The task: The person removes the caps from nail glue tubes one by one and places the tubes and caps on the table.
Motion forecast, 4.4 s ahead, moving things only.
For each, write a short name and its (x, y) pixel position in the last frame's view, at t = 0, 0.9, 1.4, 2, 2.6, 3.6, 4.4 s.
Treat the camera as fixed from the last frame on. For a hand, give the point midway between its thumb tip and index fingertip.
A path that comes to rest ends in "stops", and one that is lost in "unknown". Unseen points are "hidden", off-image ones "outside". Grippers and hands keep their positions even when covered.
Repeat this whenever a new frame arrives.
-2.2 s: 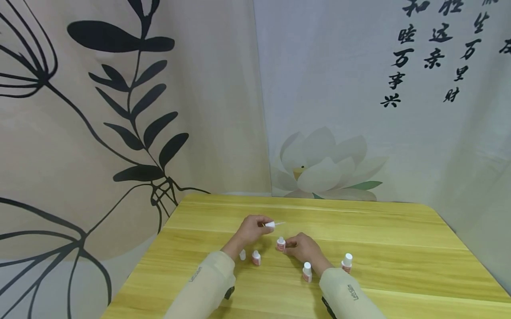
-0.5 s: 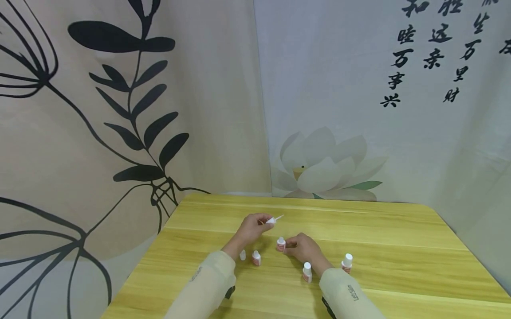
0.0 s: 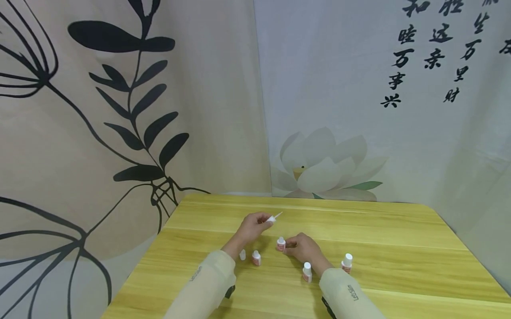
white glue cap with brush: (271, 220) (271, 219) (270, 218) (271, 219) (270, 219) (262, 212) (249, 210)
left hand: (268, 221) (268, 220) (267, 220) (267, 221) (266, 221) (259, 215) (246, 213)

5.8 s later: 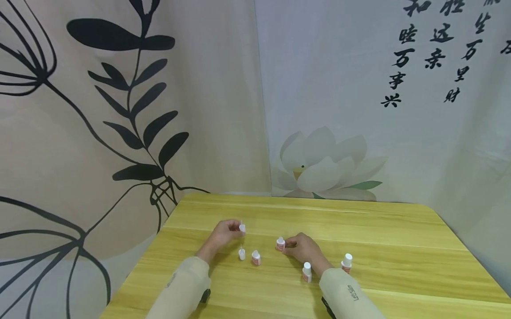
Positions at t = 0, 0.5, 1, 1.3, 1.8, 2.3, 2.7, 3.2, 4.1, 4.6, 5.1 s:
left hand: (239, 231) (239, 230) (240, 234) (240, 234) (239, 234) (236, 231) (234, 229) (230, 220) (244, 194) (263, 199) (280, 213)
right hand: (277, 249) (274, 242) (275, 241) (275, 241) (276, 240) (277, 240) (277, 239) (281, 233) (303, 210) (304, 223) (305, 244)

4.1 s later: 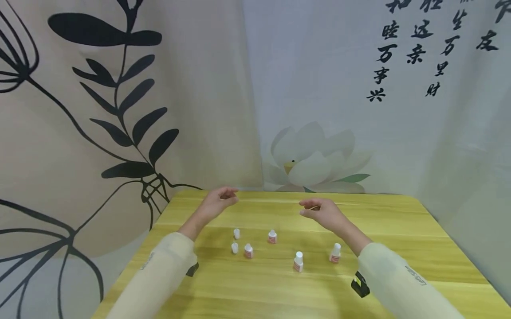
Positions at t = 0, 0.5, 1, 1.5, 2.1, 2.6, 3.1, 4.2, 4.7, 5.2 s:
left hand: (234, 195) (255, 199) (272, 212) (282, 227) (289, 241) (290, 247) (292, 250) (295, 256) stops
right hand: (295, 208) (297, 221) (298, 242) (298, 264) (296, 267) (293, 269) stops

